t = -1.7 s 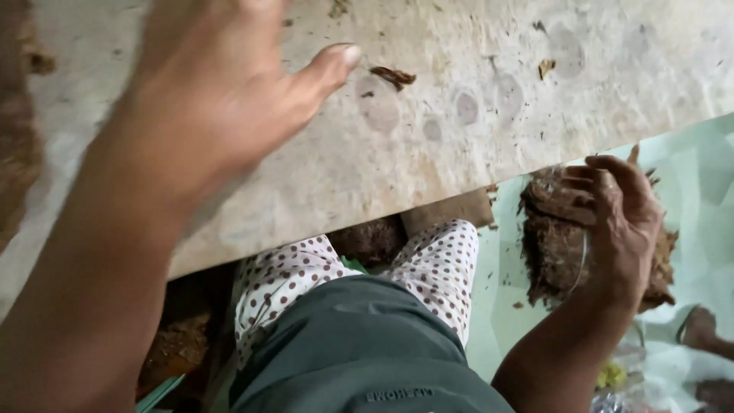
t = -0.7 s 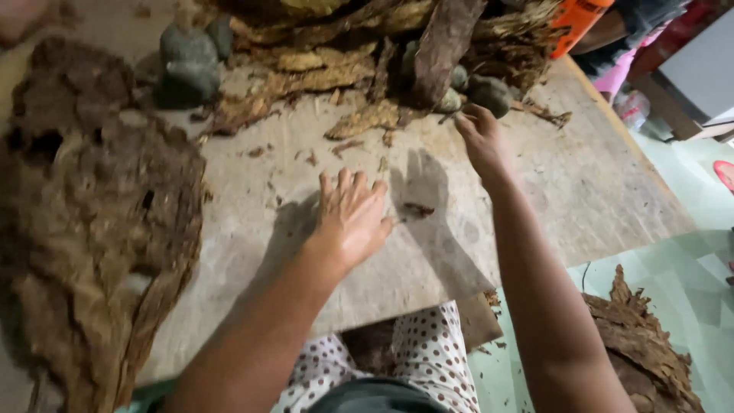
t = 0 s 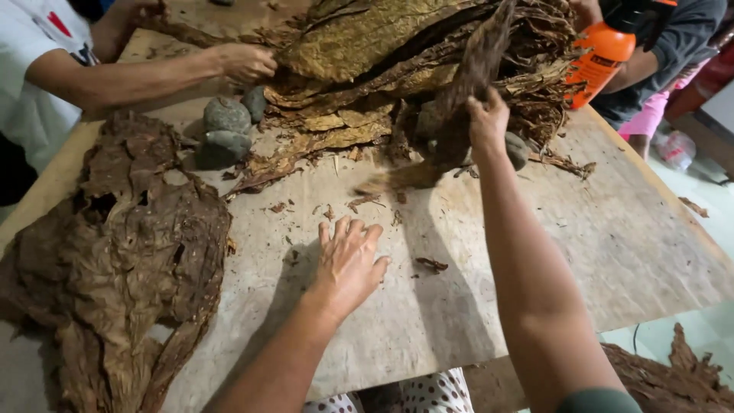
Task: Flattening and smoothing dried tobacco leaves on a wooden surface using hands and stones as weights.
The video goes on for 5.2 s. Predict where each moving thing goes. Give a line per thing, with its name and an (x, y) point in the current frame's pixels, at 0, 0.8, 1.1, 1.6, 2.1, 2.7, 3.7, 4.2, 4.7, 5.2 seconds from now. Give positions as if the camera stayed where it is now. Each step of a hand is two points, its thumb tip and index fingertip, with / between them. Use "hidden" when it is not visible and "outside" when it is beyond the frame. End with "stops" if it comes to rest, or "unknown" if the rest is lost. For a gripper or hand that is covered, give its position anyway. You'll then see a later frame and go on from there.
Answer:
golden-brown tobacco leaf: (464, 103) (435, 255) (419, 234) (426, 229) (429, 220) (407, 217) (436, 220) (430, 213) (423, 210) (442, 191)
left hand: (383, 259)/(378, 235) (371, 236)/(361, 241) (352, 216)/(344, 200) (363, 232)/(353, 212) (352, 225)/(354, 202) (362, 216)/(352, 195) (367, 216)/(363, 187) (367, 232)/(361, 222) (347, 240)/(339, 233) (342, 206)/(343, 210)
right hand: (464, 99)/(469, 84) (444, 240)/(435, 231) (408, 214)/(402, 205) (393, 238)/(390, 217) (408, 205)/(404, 196) (393, 227)/(402, 191) (417, 193)/(420, 192) (426, 190)/(427, 189) (427, 194)/(427, 192) (401, 207)/(397, 186)

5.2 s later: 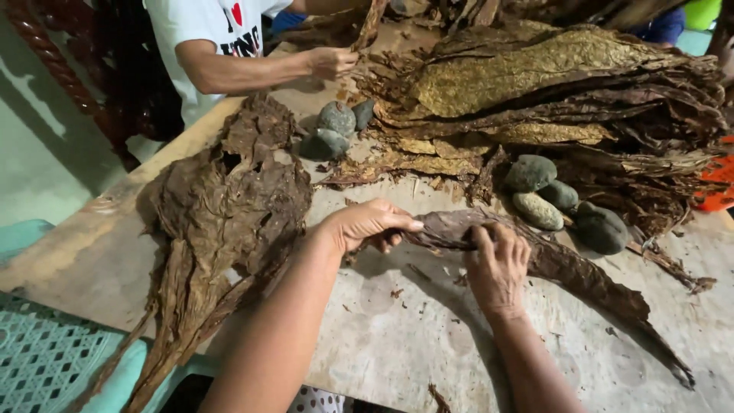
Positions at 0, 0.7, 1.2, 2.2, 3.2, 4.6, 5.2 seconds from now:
golden-brown tobacco leaf: (522, 247) (498, 226) (459, 249) (502, 234) (518, 275) (483, 293) (471, 286)
left hand: (417, 228)/(416, 231) (388, 176)/(406, 190) (434, 224)/(414, 220) (434, 261)/(406, 230) (473, 294)/(489, 269) (488, 398)/(475, 379) (494, 314)/(481, 259)
right hand: (471, 248)/(475, 227) (497, 202)/(505, 198) (450, 202)/(449, 205) (510, 180)/(522, 187) (560, 266)/(559, 258) (511, 216)/(519, 210) (586, 297)/(596, 291)

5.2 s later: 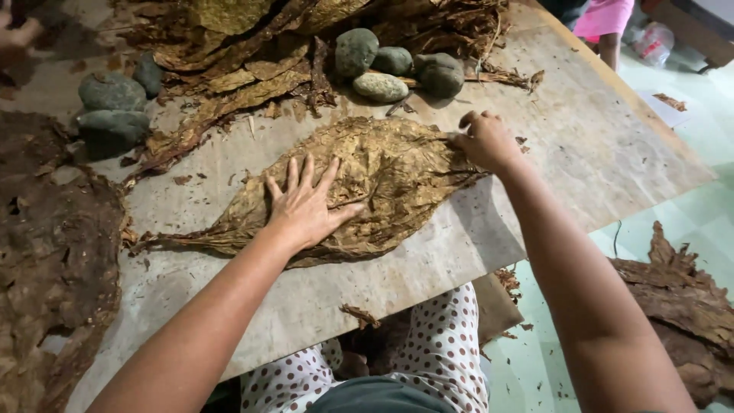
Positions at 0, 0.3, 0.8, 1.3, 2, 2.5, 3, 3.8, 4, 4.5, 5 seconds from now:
golden-brown tobacco leaf: (350, 189) (357, 185) (356, 184) (333, 190) (357, 190) (378, 186) (368, 172) (355, 197) (370, 198) (368, 181) (368, 180)
left hand: (363, 204)/(335, 160) (362, 222)/(328, 162) (390, 146)/(375, 122) (481, 138)/(477, 127) (471, 89)/(467, 82) (358, 143)/(331, 139) (323, 150)/(314, 142) (304, 141)/(291, 137) (316, 155)/(300, 147) (294, 135)/(279, 132) (266, 135)/(238, 127)
right hand: (452, 141)/(460, 131) (453, 126)/(453, 119) (505, 128)/(510, 126) (527, 143)/(525, 149) (504, 153)/(507, 149) (405, 244)/(404, 232) (355, 235)/(352, 220) (352, 301)/(343, 295) (327, 187)/(320, 186) (315, 175)/(316, 145) (317, 174)/(317, 141)

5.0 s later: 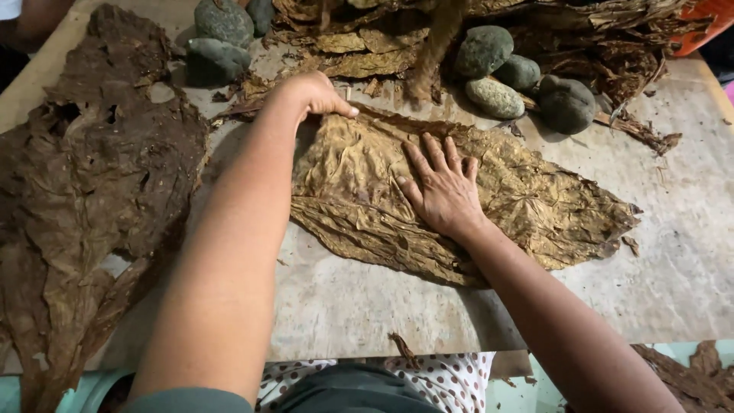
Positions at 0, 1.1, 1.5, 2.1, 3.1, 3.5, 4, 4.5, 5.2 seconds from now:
golden-brown tobacco leaf: (447, 201) (458, 203) (482, 206) (487, 207) (464, 202) (464, 202) (464, 202) (464, 202) (453, 193)
blocky gray-green stone: (483, 52) (483, 52) (483, 52) (483, 52) (326, 191) (320, 179) (303, 168) (304, 170) (309, 171)
left hand: (357, 117)/(329, 97) (317, 141)/(296, 144) (330, 187)/(312, 192) (331, 222)/(330, 202) (320, 243)/(304, 171) (265, 198)/(274, 181) (250, 184)/(254, 162) (262, 195)/(266, 177) (336, 231)/(341, 227)
right hand: (398, 177)/(406, 140) (409, 186)/(416, 151) (435, 184)/(442, 147) (491, 77)/(518, 50) (323, 240)/(337, 155) (311, 228)/(326, 148) (293, 215)/(313, 140) (318, 208)/(316, 136) (458, 234)/(459, 223)

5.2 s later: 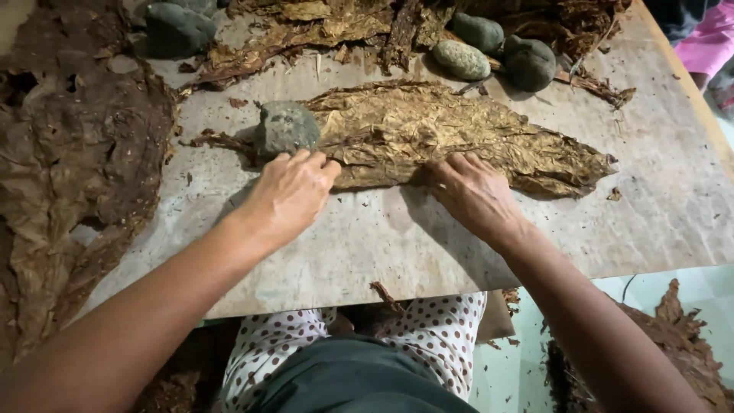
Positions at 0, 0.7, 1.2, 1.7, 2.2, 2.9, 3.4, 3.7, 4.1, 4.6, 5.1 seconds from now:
golden-brown tobacco leaf: (430, 138) (434, 158) (425, 141) (433, 143) (434, 143) (435, 140) (436, 148) (434, 153) (430, 148) (432, 145) (422, 144)
left hand: (319, 188)/(323, 184) (366, 213)/(369, 211) (364, 209)/(378, 209) (408, 226)/(414, 209) (418, 231)/(425, 226) (429, 240)/(452, 226) (446, 230)/(473, 211) (494, 251)/(474, 246) (451, 253)/(477, 243) (379, 217)/(378, 202) (330, 251)/(356, 242)
right hand: (438, 186)/(438, 175) (437, 116)/(448, 92) (433, 72)/(433, 61) (428, 76)/(434, 60) (424, 78)/(430, 63) (438, 68)/(449, 56) (474, 110)/(477, 90) (470, 99)/(473, 84) (473, 101)/(473, 83) (477, 100)/(477, 88) (479, 100)/(479, 82)

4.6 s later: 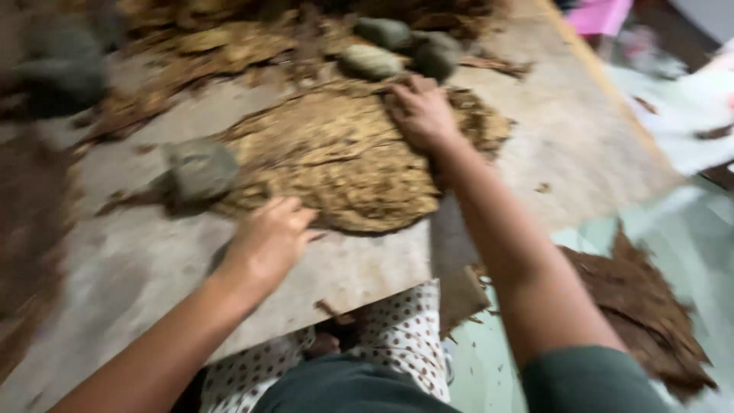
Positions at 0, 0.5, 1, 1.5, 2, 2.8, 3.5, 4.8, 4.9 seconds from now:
golden-brown tobacco leaf: (350, 155) (327, 160) (320, 165) (343, 168) (343, 168) (341, 174) (337, 169) stops
pale speckled oval stone: (370, 62) (370, 62) (370, 62) (370, 62) (370, 62) (370, 62) (322, 230) (323, 248) (323, 248)
left hand: (315, 235)/(313, 219) (273, 280)/(298, 264) (323, 327)/(306, 257) (329, 323)/(307, 260) (332, 326)/(307, 248) (346, 325)/(325, 269) (335, 320)/(325, 283) (325, 293)/(320, 294) (322, 292)/(314, 281)
right hand: (389, 101)/(387, 90) (391, 101)/(388, 84) (392, 110)/(388, 82) (392, 106)/(395, 99) (399, 243)/(389, 224) (375, 89)/(373, 49) (351, 246)/(320, 207) (371, 36)/(381, 13) (370, 39)/(380, 21)

